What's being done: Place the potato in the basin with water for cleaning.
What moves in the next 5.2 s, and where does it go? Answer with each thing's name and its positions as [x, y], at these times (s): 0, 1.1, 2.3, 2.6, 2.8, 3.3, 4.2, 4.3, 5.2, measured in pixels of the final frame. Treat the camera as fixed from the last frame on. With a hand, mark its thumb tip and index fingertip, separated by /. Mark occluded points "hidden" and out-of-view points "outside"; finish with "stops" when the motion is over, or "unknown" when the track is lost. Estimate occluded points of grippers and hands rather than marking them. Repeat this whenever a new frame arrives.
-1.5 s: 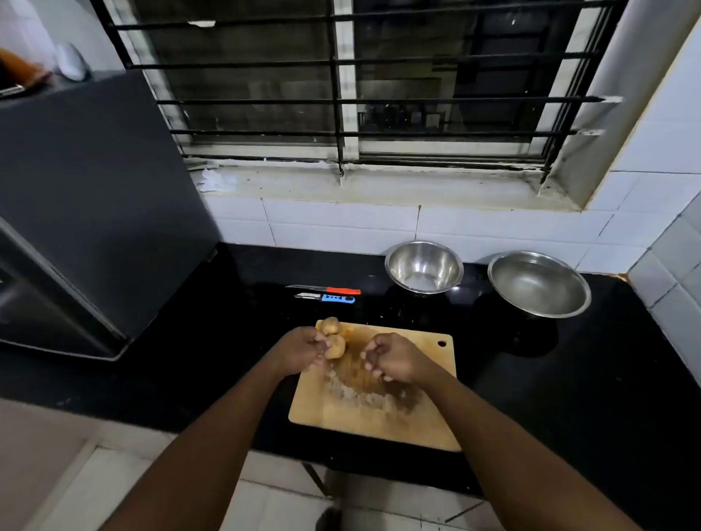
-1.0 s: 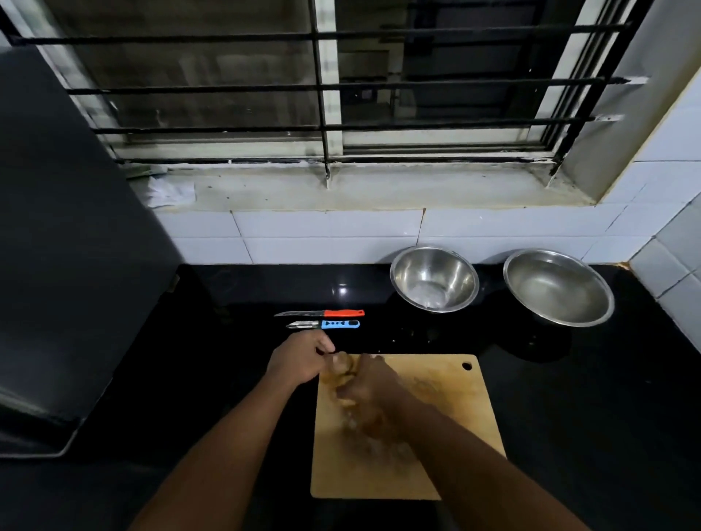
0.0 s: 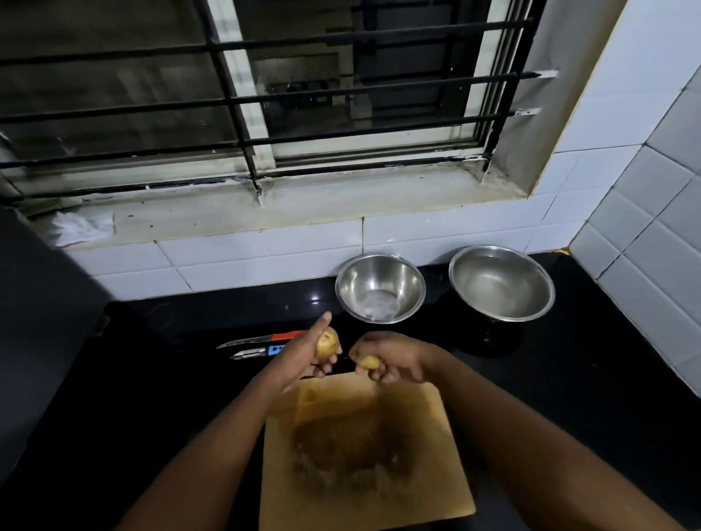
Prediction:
left hand: [336, 313]/[346, 350] [488, 290]/[475, 275] [492, 270]/[481, 283] [495, 269]/[476, 275] [493, 266]/[481, 272] [488, 258]/[492, 280] [496, 261]/[496, 266] [490, 261]/[497, 269] [484, 270]/[489, 284]
right hand: [358, 356]/[356, 357] [490, 279]/[483, 270] [494, 272]/[489, 280] [501, 269]/[490, 267] [499, 263]/[493, 270] [504, 258]/[496, 277] [500, 263]/[493, 279] [499, 262]/[491, 280] [490, 273]/[496, 278]

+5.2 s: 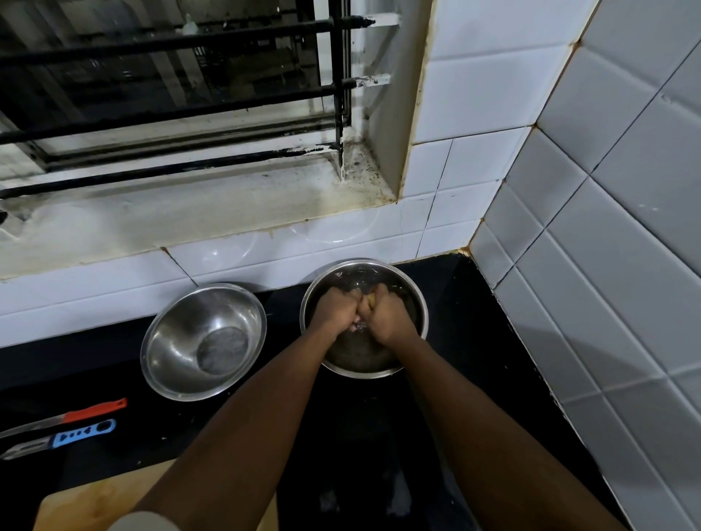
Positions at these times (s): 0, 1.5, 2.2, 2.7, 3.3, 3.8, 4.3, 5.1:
left hand: [355, 293]/[360, 312] [355, 309]/[357, 314] [357, 318]/[354, 301] [367, 326]/[353, 311] [357, 339]/[355, 335] [378, 338]/[375, 318] [356, 335]/[351, 298] [351, 328]/[354, 332]
right hand: [360, 300]/[372, 302] [362, 296]/[370, 302] [359, 302]/[367, 301] [365, 301]/[360, 296] [370, 293]/[370, 307] [357, 298]/[357, 311] [361, 290]/[361, 289] [360, 303]/[362, 307]

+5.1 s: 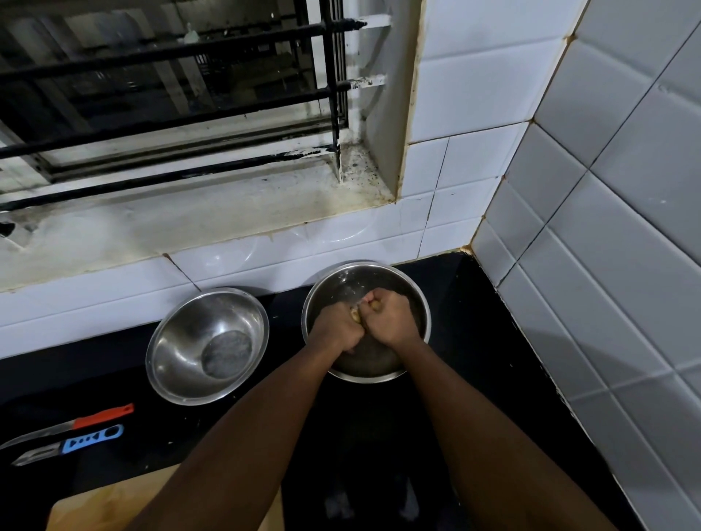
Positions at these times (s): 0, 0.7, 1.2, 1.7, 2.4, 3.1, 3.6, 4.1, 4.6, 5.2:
left hand: [353, 329]/[357, 334] [362, 307]/[360, 316] [360, 314]/[362, 320] [364, 316]/[363, 320] [343, 275]/[359, 310] [360, 296]/[350, 308] [366, 277]/[360, 308] [330, 278]/[357, 302] [355, 254]/[368, 269] [343, 279]/[362, 296]
right hand: [362, 304]/[364, 308] [369, 295]/[365, 306] [370, 303]/[365, 295] [367, 303]/[359, 309] [371, 297]/[360, 290] [366, 286]/[370, 311] [379, 277]/[379, 304] [382, 264]/[365, 299] [368, 247]/[361, 274] [363, 271]/[348, 288]

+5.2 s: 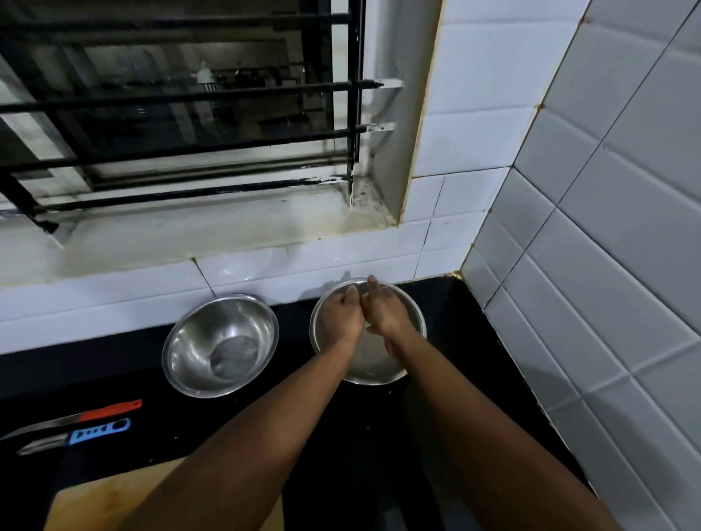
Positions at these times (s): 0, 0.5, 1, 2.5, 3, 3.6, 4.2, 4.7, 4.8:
small light yellow potato: [366, 307] hidden hidden outside [82, 516] [87, 521] [93, 522] stops
small brownish potato: hidden hidden hidden outside outside [70, 520] stops
left hand: [351, 287]/[367, 305] [357, 270]/[372, 285] [357, 318]/[371, 324] outside/[125, 523] outside/[61, 524] outside/[63, 499] outside/[21, 495] outside outside
right hand: [369, 281]/[354, 297] [375, 268]/[356, 281] [363, 287]/[346, 317] outside/[147, 517] outside/[73, 500] outside/[85, 500] [70, 443]/[93, 438] [69, 450]/[70, 423] [74, 446]/[77, 422]

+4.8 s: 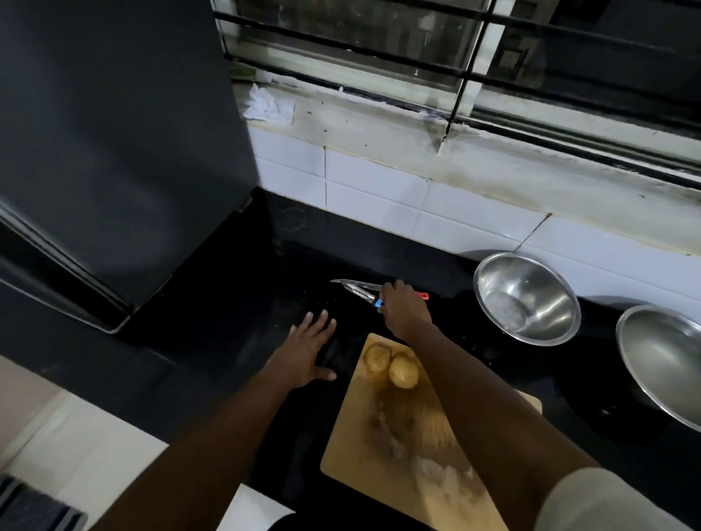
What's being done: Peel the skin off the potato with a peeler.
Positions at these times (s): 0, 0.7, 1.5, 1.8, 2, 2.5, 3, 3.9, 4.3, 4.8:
small light yellow potato: [403, 371] [403, 371] [464, 376] [464, 409] [466, 417] [458, 426] [463, 420] stops
blue-handled peeler: [377, 302] [450, 365] [527, 400] [493, 423] [492, 432] [480, 433] [463, 433] [484, 427] [461, 431] [486, 432]
left hand: [334, 375]/[332, 316] [359, 362]/[373, 305] [463, 367]/[477, 367] [465, 383]/[486, 396] [469, 399]/[493, 396] [457, 410]/[486, 414] [454, 404]/[475, 406] [455, 409]/[487, 414] [451, 411]/[477, 418] [456, 408]/[482, 419]
right hand: [382, 308]/[386, 292] [449, 382]/[458, 367] [515, 406]/[520, 421] [481, 431]/[484, 417] [466, 440]/[478, 416] [462, 437]/[488, 411] [463, 436]/[487, 411] [468, 436]/[489, 433] [467, 440]/[480, 430] [476, 443]/[488, 448]

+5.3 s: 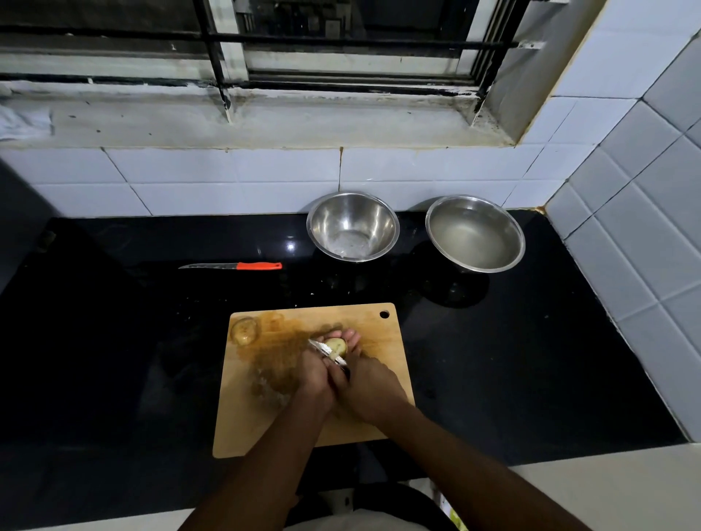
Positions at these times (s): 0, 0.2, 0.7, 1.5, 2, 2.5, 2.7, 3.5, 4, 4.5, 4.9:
small light yellow potato: [334, 347] [333, 342] [293, 335] [299, 337] [309, 340] [312, 349] [313, 348] [315, 342] [321, 335] [332, 334] [334, 337]
blue-handled peeler: [334, 357] [360, 365] [358, 377] [345, 352] [329, 340] [328, 343] [325, 346] [323, 339] [319, 336] [328, 339] [346, 333]
left hand: [325, 342]/[341, 339] [326, 328]/[341, 332] [280, 321]/[297, 322] [301, 319]/[308, 319] [309, 330]/[329, 328] [307, 341]/[326, 339] [309, 336]/[329, 338] [310, 331]/[328, 323] [314, 327]/[334, 324] [324, 331]/[342, 330] [327, 331]/[340, 329]
right hand: [328, 360]/[337, 360] [336, 361]/[341, 371] [339, 376]/[337, 372] [332, 336]/[331, 355] [297, 365]/[316, 326] [298, 365]/[325, 337] [309, 358]/[327, 342] [312, 349]/[329, 338] [316, 346]/[333, 324] [328, 346]/[341, 344] [330, 347]/[358, 331]

